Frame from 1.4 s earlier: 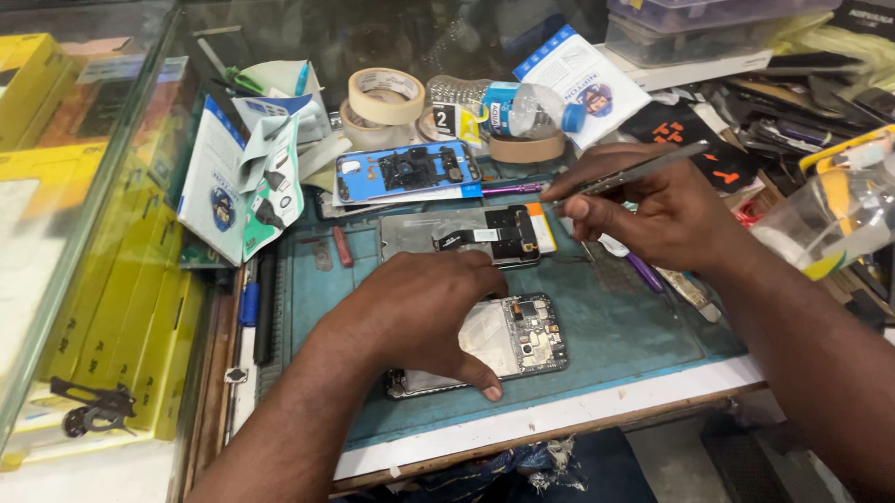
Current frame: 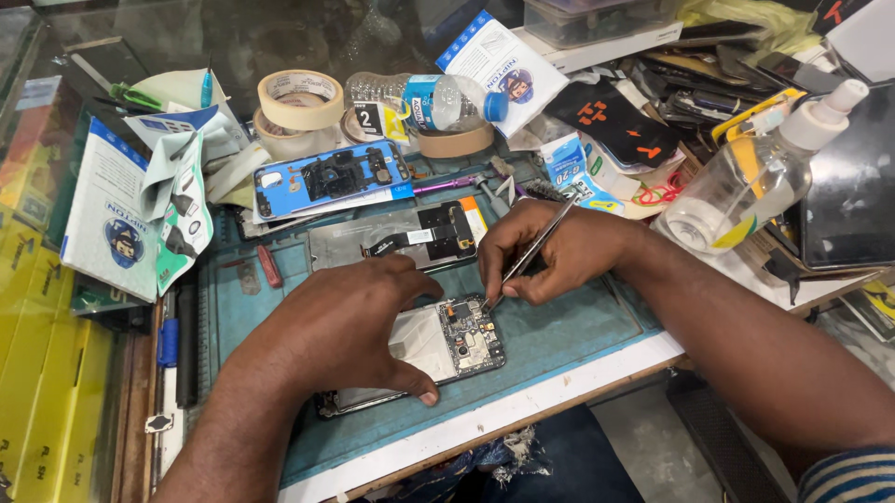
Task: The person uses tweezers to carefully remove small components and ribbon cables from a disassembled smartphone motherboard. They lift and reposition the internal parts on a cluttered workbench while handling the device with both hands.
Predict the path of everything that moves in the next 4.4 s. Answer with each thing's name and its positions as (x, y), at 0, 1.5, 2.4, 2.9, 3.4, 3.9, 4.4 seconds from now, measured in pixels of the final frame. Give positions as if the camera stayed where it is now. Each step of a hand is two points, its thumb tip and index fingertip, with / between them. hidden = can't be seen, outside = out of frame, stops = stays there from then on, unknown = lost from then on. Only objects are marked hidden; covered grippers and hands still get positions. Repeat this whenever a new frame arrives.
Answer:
metal tweezers: (533, 251) (505, 280) (510, 280) (508, 276) (500, 255) stops
small phone component with orange ribbon cable: (460, 310) (460, 310) (460, 310) (460, 310) (443, 266) stops
left hand: (426, 407)/(434, 294) (439, 394)/(424, 288) (430, 393)/(421, 287) (436, 396)/(420, 290) (449, 315)/(439, 278) (438, 277)/(438, 272) (433, 269)/(433, 270)
right hand: (514, 301)/(496, 299) (486, 321)/(481, 308) (487, 312)/(477, 303) (487, 307)/(483, 298) (474, 281)/(472, 265) (467, 285)/(468, 248) (467, 278)/(459, 253)

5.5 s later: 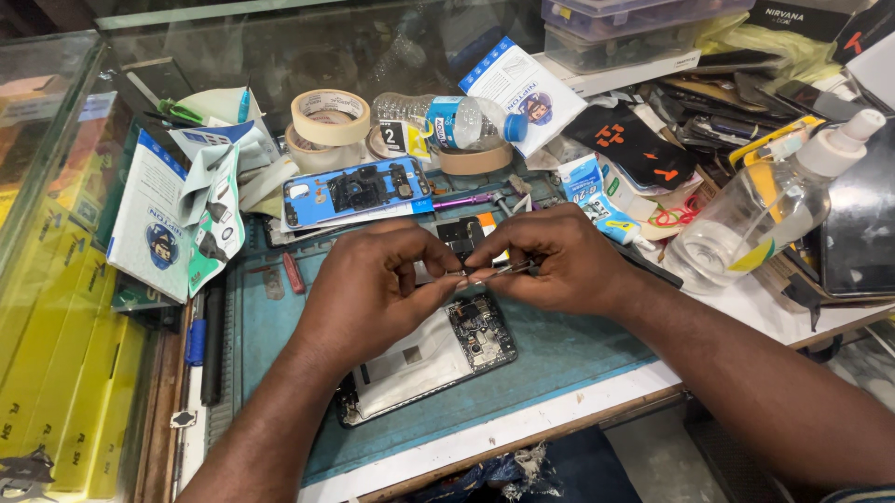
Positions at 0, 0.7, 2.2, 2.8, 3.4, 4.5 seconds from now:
metal tweezers: (517, 270) (520, 272) (525, 306) (527, 305) (536, 303) (536, 303)
small phone component with orange ribbon cable: (463, 274) (460, 283) (481, 306) (484, 305) hidden (488, 306)
left hand: (455, 290)/(443, 272) (453, 290)/(450, 283) (458, 342)/(473, 332) (462, 341)/(474, 331) (467, 334)/(466, 335) (466, 341)/(479, 331)
right hand: (486, 286)/(476, 263) (491, 292)/(475, 273) (521, 328)/(518, 318) (521, 328)/(515, 319) (534, 323)/(517, 316) (534, 329)/(512, 323)

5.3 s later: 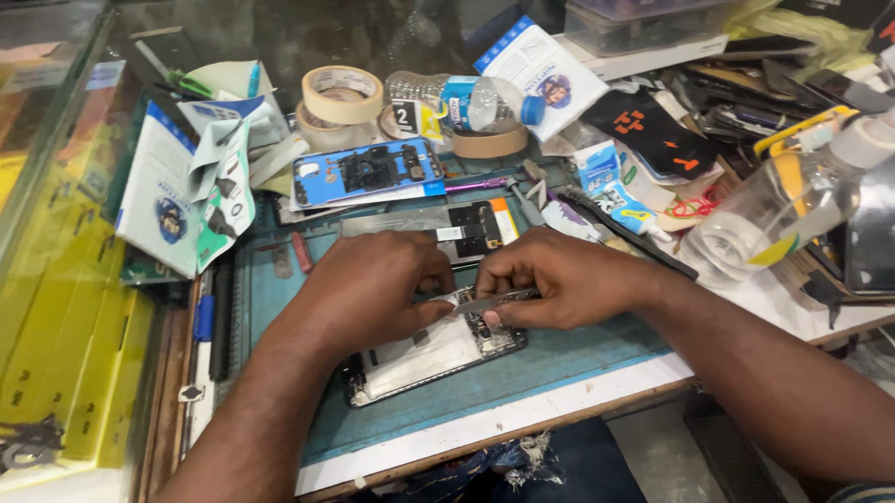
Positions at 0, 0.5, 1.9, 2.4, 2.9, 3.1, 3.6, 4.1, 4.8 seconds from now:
metal tweezers: (512, 296) (513, 299) (515, 270) (499, 277) (496, 285) (497, 281) (500, 277) (508, 280) (532, 255)
small phone component with orange ribbon cable: (482, 295) (471, 297) (471, 297) (471, 297) (471, 297) (471, 297) (471, 297) (469, 296) (489, 266)
left hand: (444, 319)/(445, 289) (466, 384)/(432, 293) (475, 373)/(449, 280) (471, 377)/(447, 286) (471, 381)/(447, 294) (471, 379)/(452, 288) (470, 378)/(449, 283) (469, 375)/(448, 284) (472, 333)/(459, 275)
right hand: (489, 324)/(494, 316) (501, 335)/(501, 309) (491, 298)/(495, 280) (486, 299)/(486, 288) (495, 302)/(479, 286) (490, 299)/(478, 282) (489, 296)/(473, 272) (494, 300)/(480, 284) (512, 269)/(497, 250)

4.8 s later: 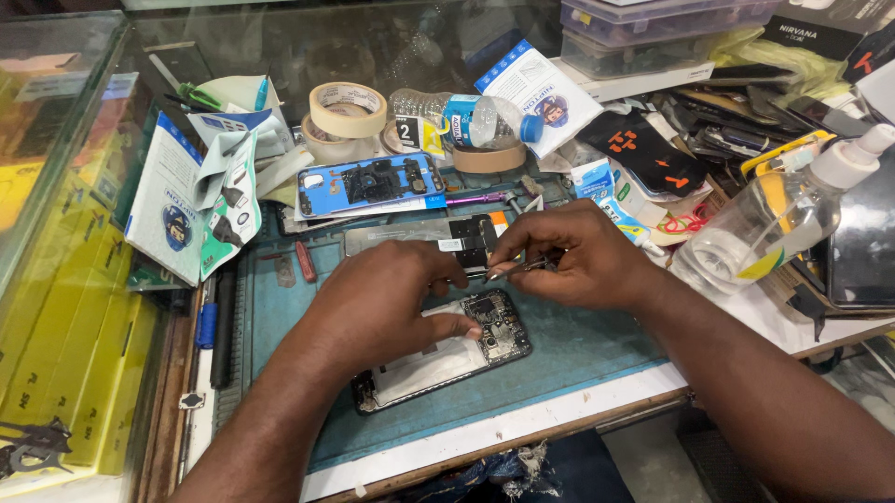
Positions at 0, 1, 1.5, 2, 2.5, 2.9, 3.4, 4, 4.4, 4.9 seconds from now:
metal tweezers: (534, 264) (544, 258) (546, 260) (549, 257) (556, 250) (551, 254) (560, 260) (551, 262) (548, 264) (541, 283)
small phone component with orange ribbon cable: (492, 274) (488, 263) (487, 260) (488, 262) (486, 260) (489, 258) (487, 268) (485, 268) (484, 273) (475, 268)
left hand: (474, 339)/(462, 282) (471, 280)/(468, 263) (465, 275)/(465, 256) (475, 281)/(472, 264) (469, 277)/(469, 258) (467, 277)/(467, 255) (477, 278)/(473, 266) (485, 291)/(478, 277) (479, 292)/(480, 277) (478, 277)/(476, 274)
right hand: (514, 278)/(500, 259) (517, 272)/(506, 251) (518, 270)/(499, 241) (511, 270)/(502, 249) (516, 254)/(510, 248) (515, 256)/(507, 249) (503, 276)/(504, 254) (503, 277)/(494, 256) (496, 276)/(495, 252) (492, 289)/(484, 261)

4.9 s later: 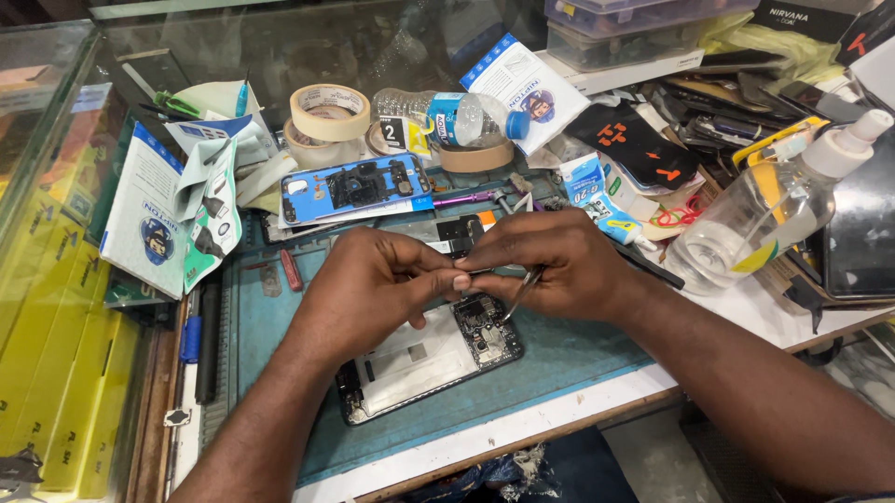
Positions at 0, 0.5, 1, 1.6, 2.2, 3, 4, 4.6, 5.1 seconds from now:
metal tweezers: (527, 284) (511, 287) (499, 300) (491, 310) (493, 326) (511, 308) (508, 314) (497, 321) (494, 319)
small phone component with orange ribbon cable: (460, 271) (460, 297) (458, 305) (450, 310) (457, 309) (467, 307) (464, 312) stops
left hand: (464, 280)/(463, 277) (429, 318)/(434, 299) (428, 322)/(442, 304) (417, 324)/(437, 306) (425, 327)/(441, 299) (437, 323)/(444, 303) (452, 341)/(451, 299) (446, 346)/(450, 300) (451, 348)/(445, 303)
right hand: (479, 291)/(470, 263) (482, 304)/(466, 292) (483, 310)/(465, 300) (480, 320)/(462, 310) (478, 329)/(466, 311) (491, 310)/(470, 301) (485, 344)/(491, 338) (487, 348)/(490, 333) (475, 348)/(482, 334)

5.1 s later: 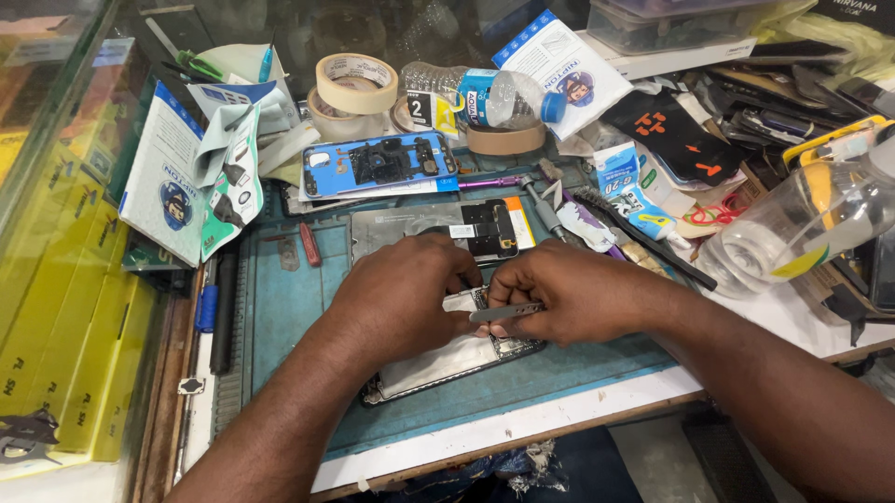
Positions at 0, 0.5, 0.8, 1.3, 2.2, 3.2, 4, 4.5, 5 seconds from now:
metal tweezers: (517, 310) (513, 305) (529, 295) (525, 300) (559, 272) (559, 269) (549, 280) (509, 316) (507, 315)
small phone component with orange ribbon cable: (481, 299) (483, 303) (484, 306) (485, 299) (498, 259) (493, 256) (491, 292) (476, 294) (473, 293)
left hand: (473, 337)/(467, 290) (477, 340)/(471, 287) (478, 342)/(471, 288) (475, 341)/(469, 293) (485, 287)/(495, 256) (477, 270)/(479, 250) (483, 315)/(489, 289) (454, 306)/(450, 294) (452, 308)/(448, 295)
right hand: (496, 338)/(503, 325) (490, 336)/(510, 326) (497, 323)/(505, 327) (513, 343)/(501, 321) (520, 281)/(519, 254) (525, 271)/(526, 257) (519, 303)/(512, 286) (502, 339)/(503, 321) (499, 337)/(500, 321)

